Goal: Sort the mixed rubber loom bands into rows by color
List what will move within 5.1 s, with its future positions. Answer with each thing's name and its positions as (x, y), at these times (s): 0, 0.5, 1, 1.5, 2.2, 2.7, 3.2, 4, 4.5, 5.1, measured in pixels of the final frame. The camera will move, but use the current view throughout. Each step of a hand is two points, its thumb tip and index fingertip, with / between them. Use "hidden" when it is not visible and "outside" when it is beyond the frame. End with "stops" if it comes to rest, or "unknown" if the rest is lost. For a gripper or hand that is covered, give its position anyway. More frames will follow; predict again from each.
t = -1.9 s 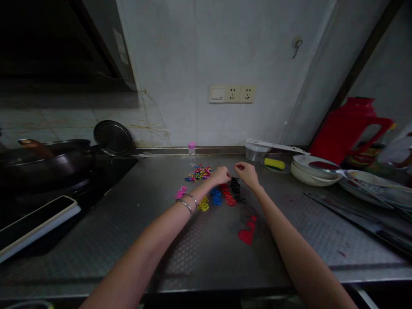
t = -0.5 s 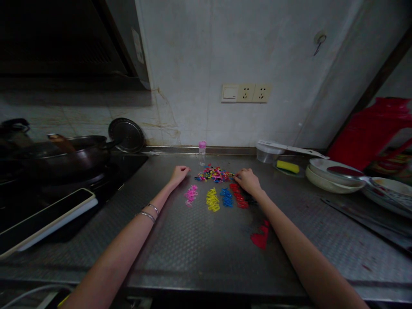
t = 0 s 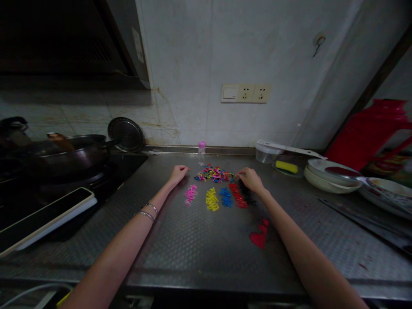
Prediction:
yellow loom band: (236, 175) (222, 173) (212, 177) (210, 186) hidden hidden hidden hidden hidden hidden
pink loom band: hidden hidden hidden hidden (202, 178) (200, 170) (195, 183) hidden hidden hidden
left hand: (188, 169)/(190, 170) (193, 168)/(194, 169) (211, 182)/(213, 182) (207, 185)/(210, 186) (202, 179)/(201, 177) (199, 173)/(200, 171) (193, 184)/(196, 182) (187, 183)/(190, 181) stops
right hand: (239, 175)/(238, 176) (223, 172)/(222, 175) (215, 178)/(213, 180) (213, 185)/(212, 187) (217, 180)/(216, 182) (220, 178)/(219, 180) (223, 178)/(222, 179) (219, 182)/(216, 180) (217, 179)/(216, 180) (226, 186)/(225, 189)

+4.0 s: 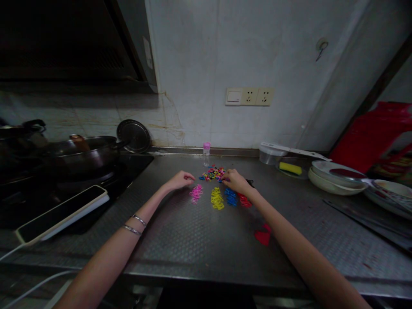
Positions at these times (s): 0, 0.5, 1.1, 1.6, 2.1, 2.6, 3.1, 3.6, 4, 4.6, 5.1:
pink loom band: hidden hidden hidden (222, 174) (227, 174) (204, 175) (198, 184) hidden hidden hidden hidden
blue loom band: hidden hidden hidden hidden hidden hidden hidden hidden (201, 178) (225, 178) (229, 185)
left hand: (193, 182)/(196, 181) (192, 181)/(195, 180) (193, 181)/(196, 180) (221, 179)/(224, 179) (226, 176)/(227, 177) (204, 176)/(205, 175) (196, 184)/(198, 183) (193, 180)/(195, 180) (193, 180)/(195, 180) (194, 179)/(196, 179) (199, 179)/(200, 179)
right hand: (224, 182)/(220, 180) (222, 179)/(221, 180) (231, 186)/(230, 189) (238, 178)/(237, 177) stops

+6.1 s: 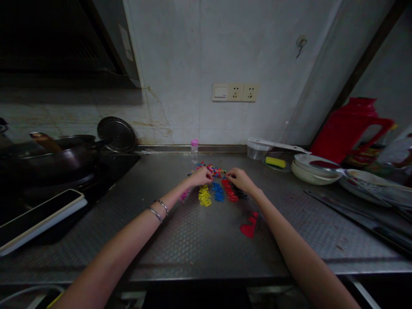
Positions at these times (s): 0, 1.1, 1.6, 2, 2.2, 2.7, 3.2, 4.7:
black loom band: hidden (189, 175) (189, 175) (190, 176) (190, 176) (210, 168) (239, 182) hidden
left hand: (210, 182)/(213, 183) (188, 170)/(187, 175) (187, 171)/(187, 174) (188, 176)/(189, 175) (189, 176)/(190, 176) (208, 170)/(210, 171) (237, 183)/(238, 183) (178, 165)/(180, 168)
right hand: (227, 177)/(225, 177) (227, 176)/(226, 178) (218, 180)/(217, 182) (220, 176)/(218, 178) (224, 172)/(222, 173) (237, 165)/(235, 166) (241, 164)/(239, 165) (232, 168)/(231, 168)

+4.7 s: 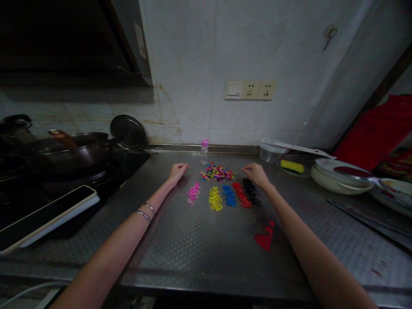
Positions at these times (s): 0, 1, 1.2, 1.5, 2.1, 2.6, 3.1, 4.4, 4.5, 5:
blue loom band: hidden hidden hidden hidden hidden (202, 177) (223, 179) hidden hidden hidden
left hand: (187, 164)/(189, 168) (188, 165)/(190, 169) (188, 165)/(190, 170) (188, 165)/(190, 170) (194, 172)/(196, 172) (200, 179)/(203, 179) (221, 180)/(223, 181) (198, 163)/(200, 165) stops
right hand: (243, 170)/(242, 170) (239, 174)/(238, 174) (239, 173)/(238, 174) (239, 171)/(237, 172) (229, 183)/(227, 184) (232, 175)/(228, 176) (237, 176)/(232, 176) (232, 178)/(228, 178) (232, 178)/(229, 178) (233, 175)/(231, 176)

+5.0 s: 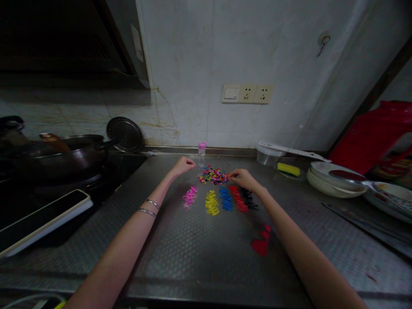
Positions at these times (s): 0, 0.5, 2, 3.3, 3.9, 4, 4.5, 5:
pink loom band: hidden hidden hidden (219, 182) (219, 179) (220, 177) (196, 184) hidden
left hand: (194, 166)/(196, 167) (195, 168)/(196, 169) (199, 173)/(201, 175) (199, 173)/(202, 174) (189, 168)/(189, 169) (189, 168)/(189, 169) (190, 173)/(192, 174) (198, 178)/(201, 179)
right hand: (230, 178)/(228, 179) (232, 180)/(231, 181) (233, 178)/(230, 179) (220, 184)/(218, 184) (222, 180)/(220, 181) (221, 179)/(219, 180) (199, 185)/(196, 187) (215, 183)/(213, 184)

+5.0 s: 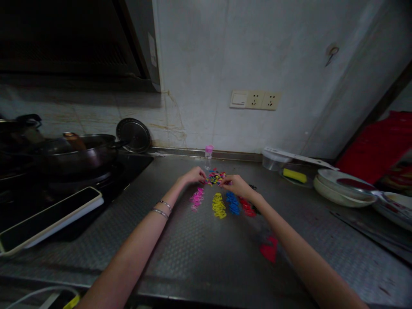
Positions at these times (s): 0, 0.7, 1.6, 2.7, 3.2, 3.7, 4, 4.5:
left hand: (204, 180)/(207, 181) (204, 181)/(205, 181) (199, 184)/(200, 185) (189, 181)/(192, 181) (188, 182)/(192, 181) (189, 182)/(192, 181) (188, 182)/(192, 181) (194, 181)/(196, 180)
right hand: (222, 186)/(220, 187) (235, 186)/(233, 187) (235, 186)/(232, 188) (208, 177)/(203, 175) (201, 178)/(198, 174) (202, 175)/(198, 171) (203, 184)/(196, 183) (224, 183)/(219, 182)

